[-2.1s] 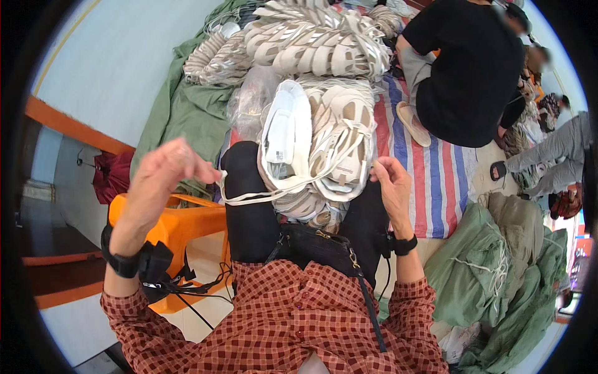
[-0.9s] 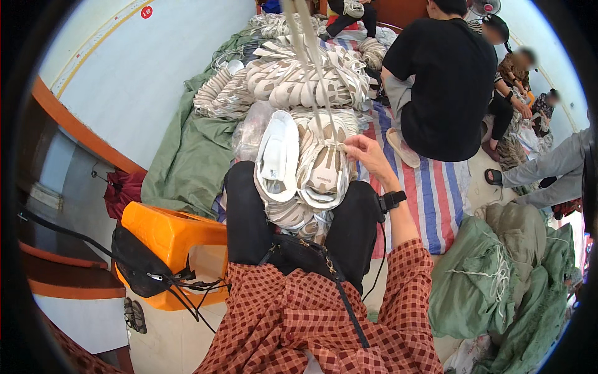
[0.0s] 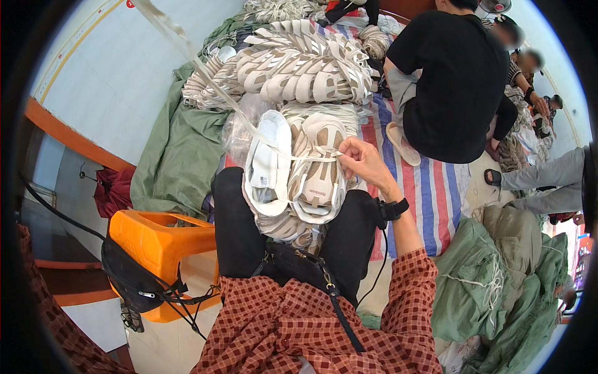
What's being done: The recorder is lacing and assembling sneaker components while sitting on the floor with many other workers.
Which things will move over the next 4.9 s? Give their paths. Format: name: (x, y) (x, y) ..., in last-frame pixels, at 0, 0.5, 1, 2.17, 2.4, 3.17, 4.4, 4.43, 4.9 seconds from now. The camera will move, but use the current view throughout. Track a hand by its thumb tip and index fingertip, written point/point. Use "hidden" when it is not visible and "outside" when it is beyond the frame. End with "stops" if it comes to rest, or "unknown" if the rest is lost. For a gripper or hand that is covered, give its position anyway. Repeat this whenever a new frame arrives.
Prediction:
cream flat shoelace: (276, 150) (272, 152) (299, 142) (258, 205) (272, 188) (270, 187) (275, 198) (275, 198) (269, 204)
orange plastic stool: (161, 254) (161, 254) (161, 254) (161, 254) (161, 254) (157, 245) (147, 264) stops
left hand: outside outside (322, 18)/(337, 47) (204, 181)/(208, 189) (220, 196)/(220, 197) (211, 208)/(210, 211) (189, 226)/(187, 226) (189, 226)/(187, 226) (184, 220)/(184, 223)
right hand: (342, 157)/(344, 155) (343, 160)/(345, 157) (342, 163)/(347, 164) (330, 187)/(321, 173) (327, 190)/(318, 176) (286, 256)/(274, 250) (295, 250)/(287, 248) stops

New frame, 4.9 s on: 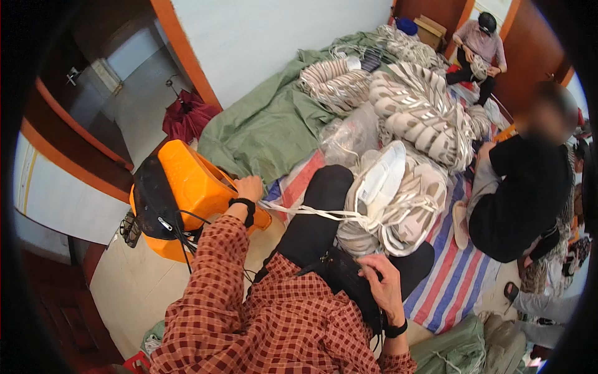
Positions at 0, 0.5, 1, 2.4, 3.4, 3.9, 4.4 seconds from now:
cream flat shoelace: (341, 216) (348, 207) (391, 243) (474, 206) (426, 219) stops
left hand: (256, 184)/(254, 187) (410, 208)/(409, 206) (454, 295)/(450, 291) unknown
right hand: (367, 267)/(362, 262) (376, 271)/(370, 266) (377, 271)/(374, 265) (408, 206)/(425, 190) (418, 292)/(420, 287) (426, 239)/(432, 232) (429, 239)/(429, 236)

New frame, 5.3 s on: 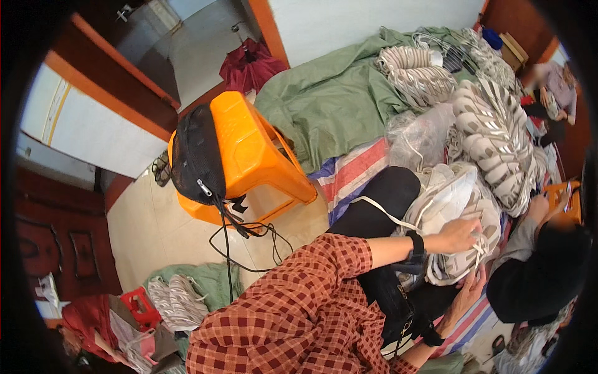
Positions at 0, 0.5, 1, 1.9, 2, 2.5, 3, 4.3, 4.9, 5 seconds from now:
cream flat shoelace: (479, 249) (478, 246) (473, 244) (476, 240) (473, 238) (473, 241) (463, 242) (463, 245) (471, 240) (474, 240)
beige and white sneaker upper: (467, 250) (475, 241) (462, 248) (466, 238) (466, 238) (465, 234) (457, 244) (468, 237) (464, 245) (465, 246)
left hand: (471, 243)/(474, 230) (476, 242)/(480, 227) (465, 247)/(470, 231) (465, 243)/(473, 233) (464, 239)/(469, 229) (460, 245)/(464, 238) (441, 246)/(446, 238) (447, 280)/(454, 267) (440, 246)/(454, 238) (445, 248)/(457, 242)
right hand: (474, 271)/(480, 263) (476, 267)/(482, 259) (472, 283)/(469, 281) (484, 251)/(488, 243) (487, 250)/(492, 242) (484, 250)/(488, 242) (472, 257)/(477, 248) (488, 251)/(487, 250) (475, 259)/(478, 255) (478, 253)/(482, 252)

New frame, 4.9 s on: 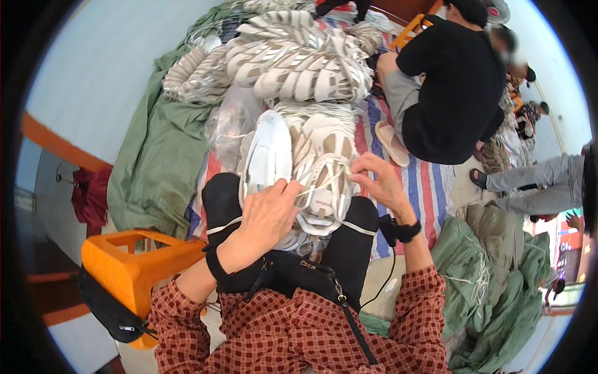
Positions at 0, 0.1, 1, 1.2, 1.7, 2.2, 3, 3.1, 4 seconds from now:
cream flat shoelace: (327, 171) (330, 168) (328, 171) (330, 168) (334, 170) (322, 164) (335, 157) (336, 159) (325, 169)
orange plastic stool: (133, 273) (133, 273) (133, 273) (133, 273) (133, 273) (133, 273) (149, 275) (151, 276) (158, 269)
left hand: (297, 208)/(301, 191) (304, 204)/(308, 190) (313, 192)/(304, 168) (315, 183)/(308, 161) (286, 187)/(287, 181) (132, 139)/(139, 131) (165, 276)/(159, 254) (167, 278)/(160, 257) (185, 278)/(174, 254)
right hand: (353, 178)/(353, 172) (350, 171)/(353, 166) (331, 204)/(341, 195) (330, 195)/(340, 191) (368, 201)/(363, 193) (449, 256)/(458, 246) (423, 248)/(420, 244) (422, 248)/(419, 244) (392, 228)/(388, 224)

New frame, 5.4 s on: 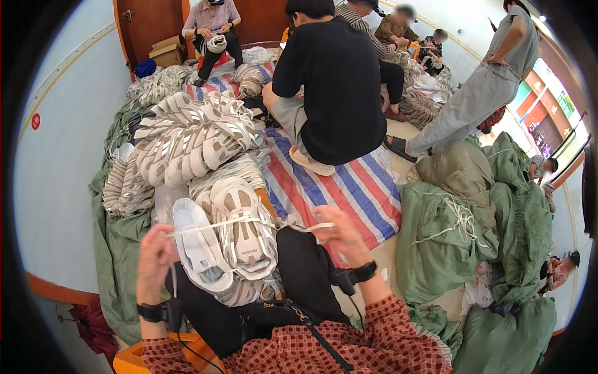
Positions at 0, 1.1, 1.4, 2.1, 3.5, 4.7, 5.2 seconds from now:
cream flat shoelace: (243, 219) (233, 231) (239, 214) (240, 222) (241, 221) (238, 228) (235, 222)
right hand: (323, 212)/(312, 213) (454, 234)/(453, 228) (381, 218)/(376, 216) (265, 219)/(265, 217) (263, 238)/(264, 212) (253, 232)/(246, 223) (263, 229)/(256, 222)

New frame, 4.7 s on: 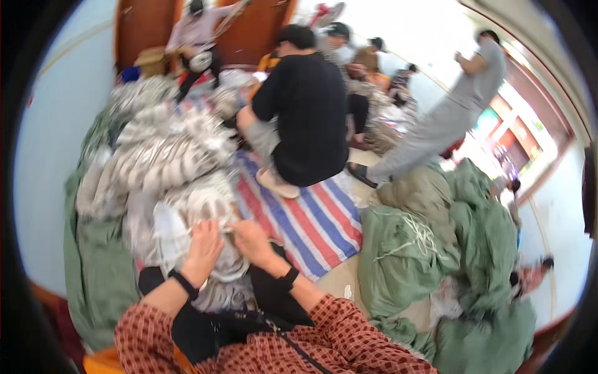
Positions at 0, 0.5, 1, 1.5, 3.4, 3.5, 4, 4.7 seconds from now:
cream flat shoelace: (222, 230) (222, 223) (210, 231) (228, 218) (230, 224) (231, 223) (223, 229) (225, 229)
beige and white sneaker upper: (221, 234) (228, 223) (221, 226) (229, 227) stops
left hand: (215, 244)/(214, 239) (228, 259)/(228, 256) (240, 261)/(241, 259) (235, 259)/(239, 255) (237, 255)/(238, 250) (209, 267)/(211, 262) (75, 276)/(73, 276) (171, 246)/(170, 234)
right hand: (237, 235)/(232, 226) (247, 234)/(241, 226) (230, 229)/(233, 223) (248, 269)/(243, 246) (260, 227)/(259, 222) (265, 216)/(266, 213) (255, 230)/(258, 226) (251, 240)/(257, 241)

